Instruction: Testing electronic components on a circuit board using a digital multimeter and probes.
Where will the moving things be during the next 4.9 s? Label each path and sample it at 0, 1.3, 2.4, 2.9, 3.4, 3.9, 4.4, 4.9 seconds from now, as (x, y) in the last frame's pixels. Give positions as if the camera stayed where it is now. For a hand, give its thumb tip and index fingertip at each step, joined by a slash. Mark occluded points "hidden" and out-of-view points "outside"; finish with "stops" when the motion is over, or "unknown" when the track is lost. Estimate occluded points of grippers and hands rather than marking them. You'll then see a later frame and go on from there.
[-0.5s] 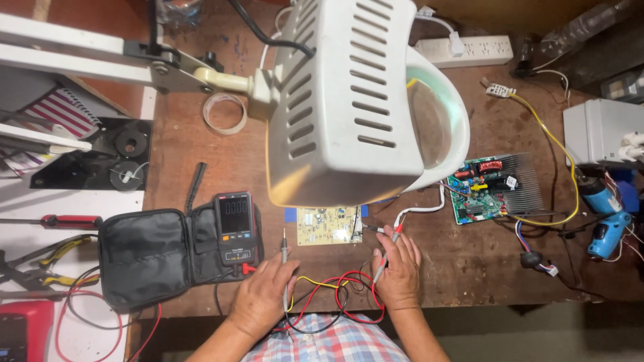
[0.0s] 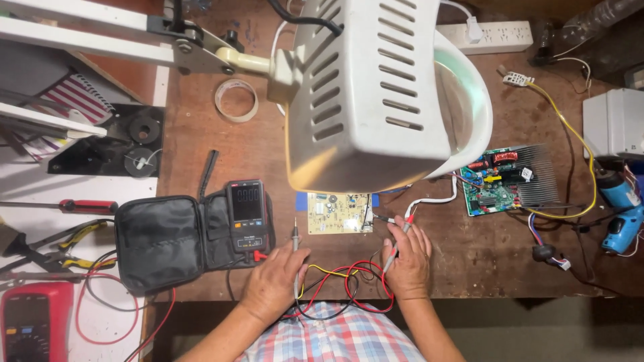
cream circuit board with green underside: (339, 211) (339, 211) (342, 207) (347, 210) (362, 180) (357, 173) (353, 175) (357, 205)
grey test probe with black lead: (296, 253) (296, 256) (304, 253) (300, 253) (312, 214) (314, 189) (301, 193) (307, 251)
grey test probe with red lead: (396, 245) (397, 243) (390, 231) (413, 232) (428, 183) (426, 159) (427, 167) (430, 211)
left hand: (305, 267)/(306, 252) (309, 262)/(306, 248) (321, 252)/(312, 237) (316, 247)/(312, 232) (327, 202)/(324, 187) (327, 175)/(318, 168) (317, 189)/(313, 172) (325, 248)/(319, 228)
right hand: (389, 241)/(389, 226) (389, 240)/(388, 225) (382, 225)/(379, 215) (398, 225)/(393, 215) (411, 174)/(410, 165) (405, 157)/(402, 155) (409, 165)/(406, 163) (410, 210)/(407, 197)

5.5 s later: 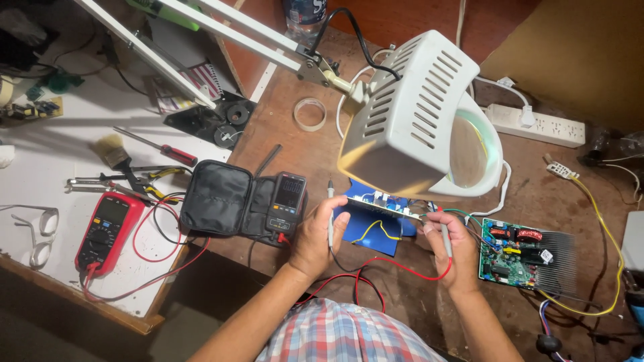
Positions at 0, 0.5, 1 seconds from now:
grey test probe with black lead: (331, 214) (339, 197) (325, 215)
grey test probe with red lead: (446, 234) (443, 208) (440, 217)
left hand: (346, 216)/(345, 201) (353, 191)/(350, 179) (343, 211)/(337, 201)
right hand: (426, 226)/(427, 215) (429, 202)/(426, 198) (426, 209)/(426, 201)

